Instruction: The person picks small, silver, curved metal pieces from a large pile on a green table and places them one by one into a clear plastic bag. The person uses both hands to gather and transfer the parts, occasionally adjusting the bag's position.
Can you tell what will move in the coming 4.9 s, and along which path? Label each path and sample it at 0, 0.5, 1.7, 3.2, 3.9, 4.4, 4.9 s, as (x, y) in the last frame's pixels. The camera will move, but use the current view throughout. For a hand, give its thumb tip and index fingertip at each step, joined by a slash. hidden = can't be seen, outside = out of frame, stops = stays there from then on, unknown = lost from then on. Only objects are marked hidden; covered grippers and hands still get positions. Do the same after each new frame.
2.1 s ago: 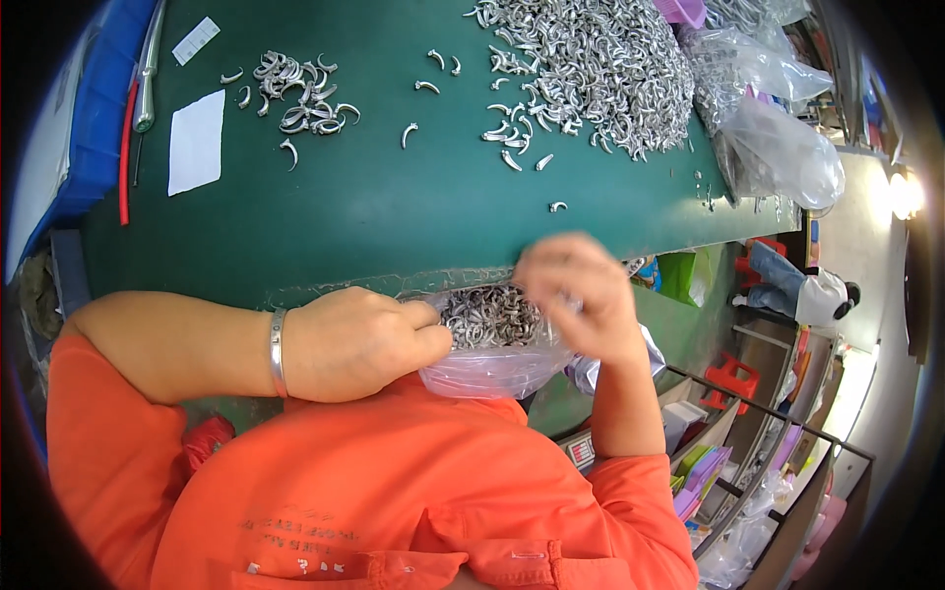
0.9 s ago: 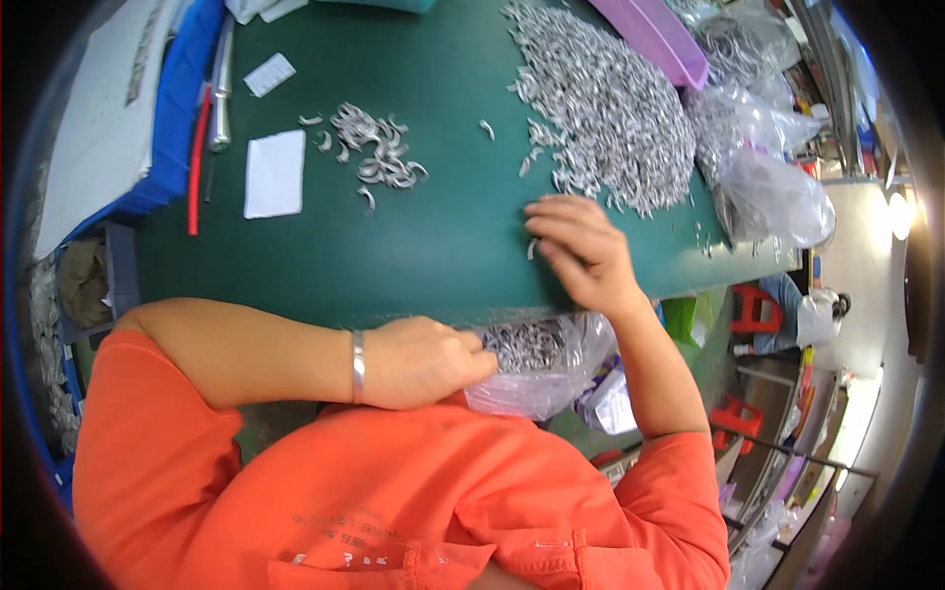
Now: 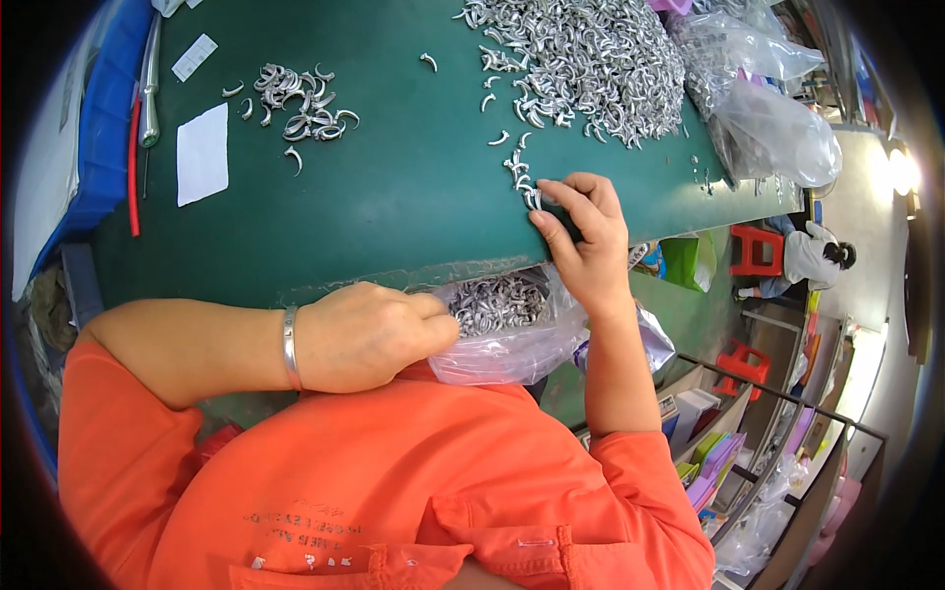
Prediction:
small curved silver metal piece: hidden hidden hidden (524, 192) (524, 192) (524, 192) (507, 215)
small curved silver metal piece: hidden hidden hidden (544, 188) (559, 187) (529, 253) hidden
right hand: (544, 215)/(552, 189) (526, 263)/(522, 248) (535, 262)/(494, 257) (549, 243)/(543, 229) (565, 192)/(571, 183) (547, 252)/(542, 239) (514, 210)/(519, 180)

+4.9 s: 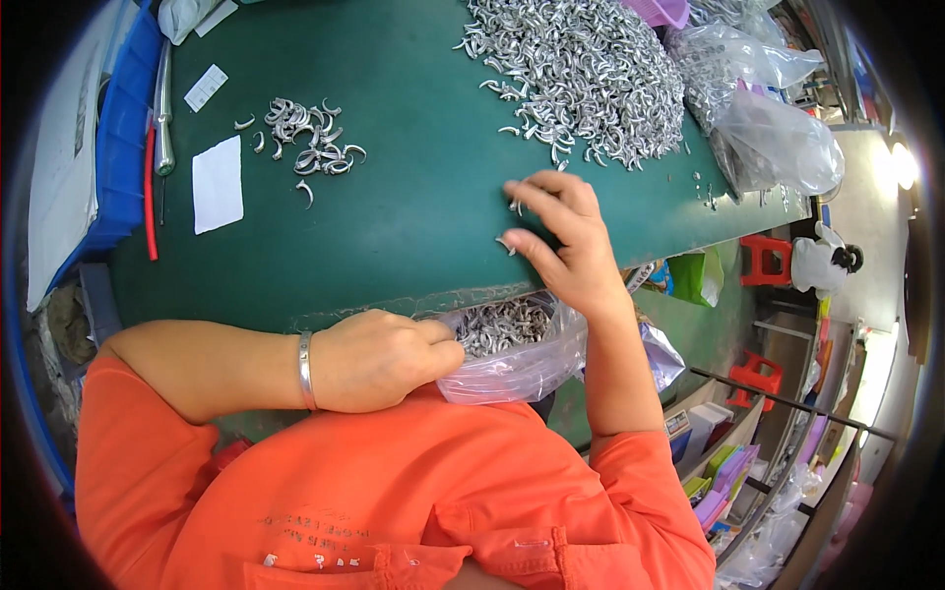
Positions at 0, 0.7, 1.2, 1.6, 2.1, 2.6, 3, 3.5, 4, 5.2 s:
clear plastic bag of metal pieces: (509, 347) (515, 343) (512, 345) (510, 345) (511, 346) (513, 344) (513, 344) (535, 343) (535, 333) (535, 326)
left hand: (424, 368)/(429, 361) (428, 372)/(434, 361) (423, 372)/(433, 361) (421, 369)/(433, 361) (425, 369)/(432, 361) (421, 371)/(432, 363) (426, 376)/(432, 364) (449, 364)/(453, 352) (462, 347)/(470, 334) (487, 341)/(489, 325)
right hand: (516, 236)/(519, 208) (551, 215)/(538, 194) (560, 198)/(538, 170) (561, 232)/(558, 219) (535, 229)/(531, 216) (587, 224)/(583, 213) (568, 223)/(578, 217) outside (554, 193)/(546, 166) (568, 326)/(548, 270)

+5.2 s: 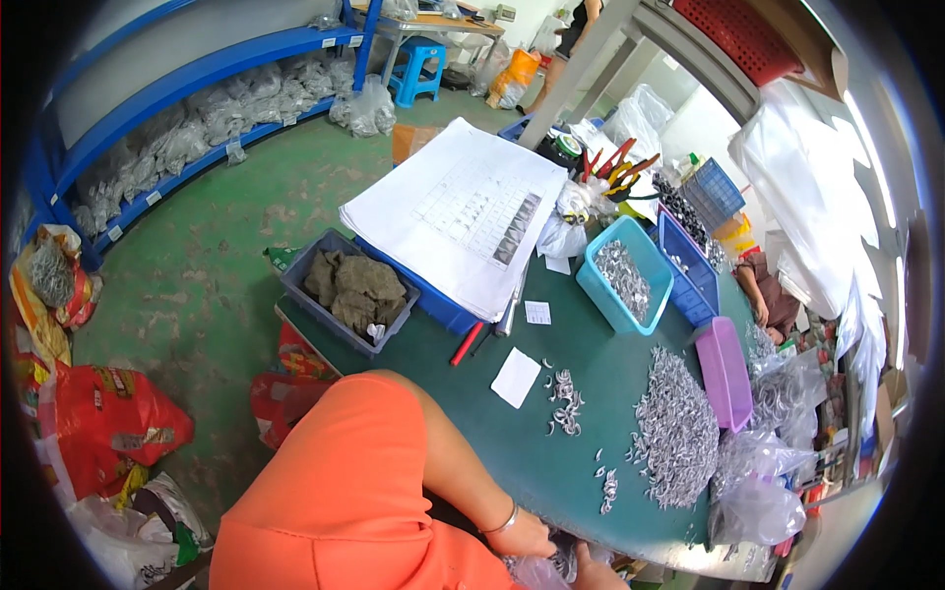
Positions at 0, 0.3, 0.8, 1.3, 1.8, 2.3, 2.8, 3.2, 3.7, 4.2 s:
left hand: (525, 555)/(528, 548) (515, 549)/(516, 542) (489, 535)/(508, 539) (502, 542)/(508, 538) (503, 542)/(508, 539) (493, 546)/(504, 541) (494, 546)/(504, 542) (494, 545)/(505, 543) (496, 544)/(505, 543) (502, 547)/(510, 544)
right hand: (563, 577)/(573, 541) (544, 577)/(528, 555) (618, 526)/(623, 508) (598, 525)/(606, 520) (586, 537)/(584, 526) (593, 516)/(600, 512) (568, 535)/(575, 513) (586, 518)/(590, 508) (594, 512)/(599, 503) (604, 498)/(605, 482)

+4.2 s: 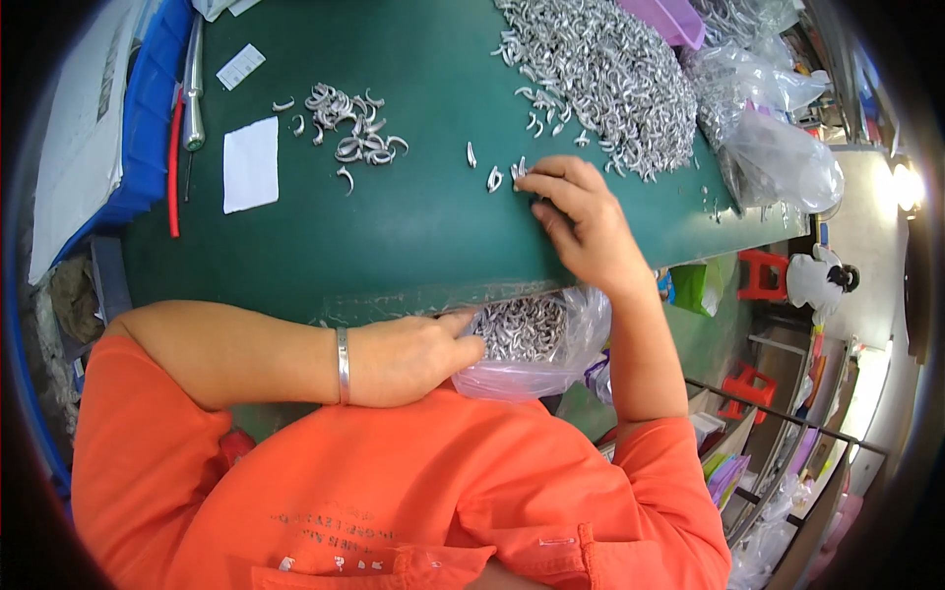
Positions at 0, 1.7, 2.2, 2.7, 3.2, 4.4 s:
clear plastic bag of metal pieces: (529, 344) (509, 359) (533, 340) (525, 341) (515, 346) (515, 345)
left hand: (446, 370)/(455, 356) (449, 371)/(459, 357) (443, 371)/(453, 360) (431, 372)/(449, 356) (429, 363)/(449, 354) (438, 365)/(452, 356)
right hand: (542, 215)/(526, 193) (506, 323)/(500, 320) (549, 152)/(534, 133) (615, 219)/(608, 191) (559, 304)/(558, 288) (548, 307)/(548, 289)

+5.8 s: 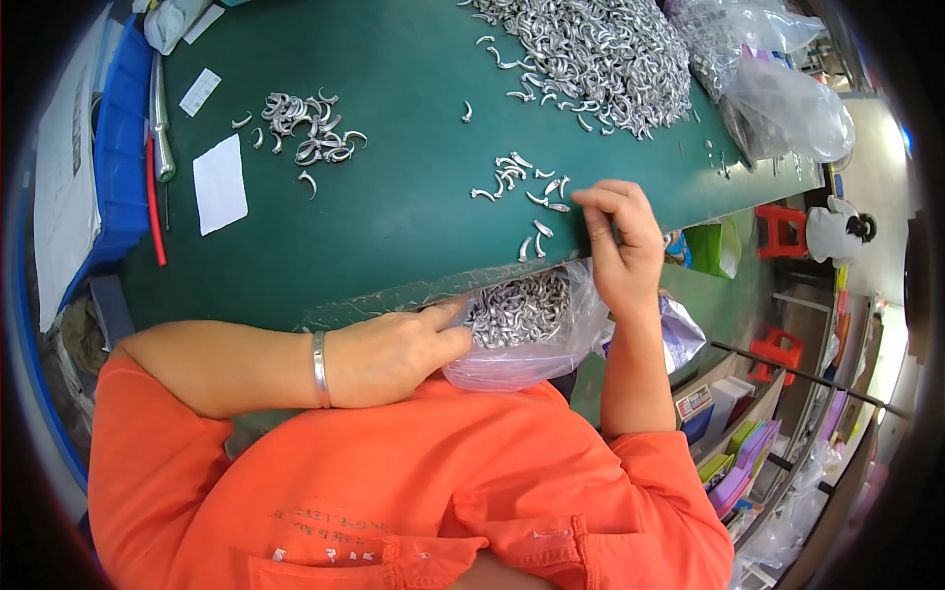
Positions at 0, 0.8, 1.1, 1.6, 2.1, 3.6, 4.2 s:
right hand: (579, 211)/(578, 199) (541, 238)/(539, 212) (550, 218)/(551, 202) (554, 186)/(550, 170) (539, 287)/(522, 273) (591, 198)/(581, 167) (539, 258)/(540, 236)

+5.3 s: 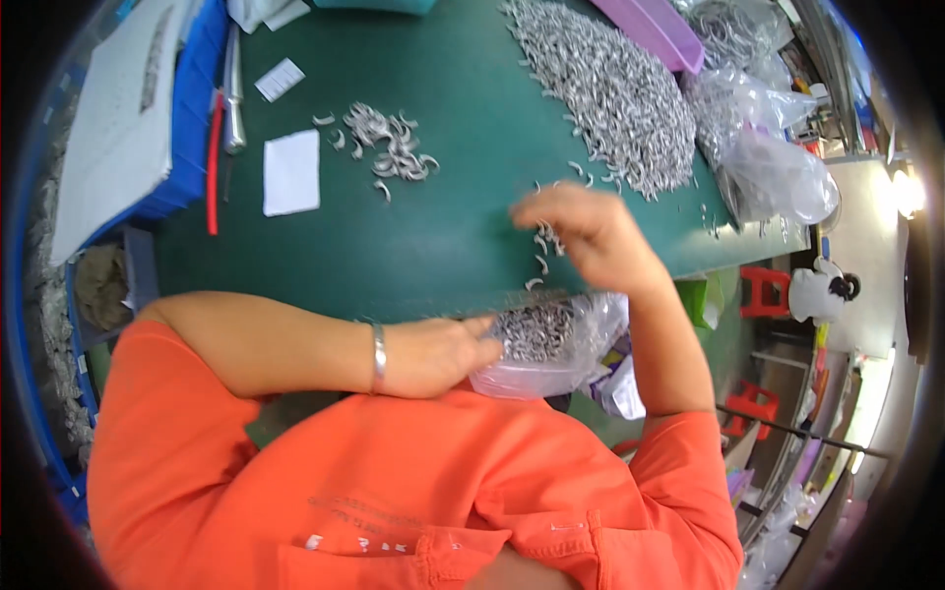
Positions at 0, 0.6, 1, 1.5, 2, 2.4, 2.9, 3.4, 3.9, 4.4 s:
right hand: (566, 221)/(527, 208) (552, 307)/(555, 288) (551, 285)/(544, 261) (563, 275)/(561, 263) (524, 19)/(504, 6) (595, 218)/(583, 187) (578, 284)/(576, 269) (546, 320)/(541, 296) (557, 294)/(550, 276) (571, 266)/(566, 246)

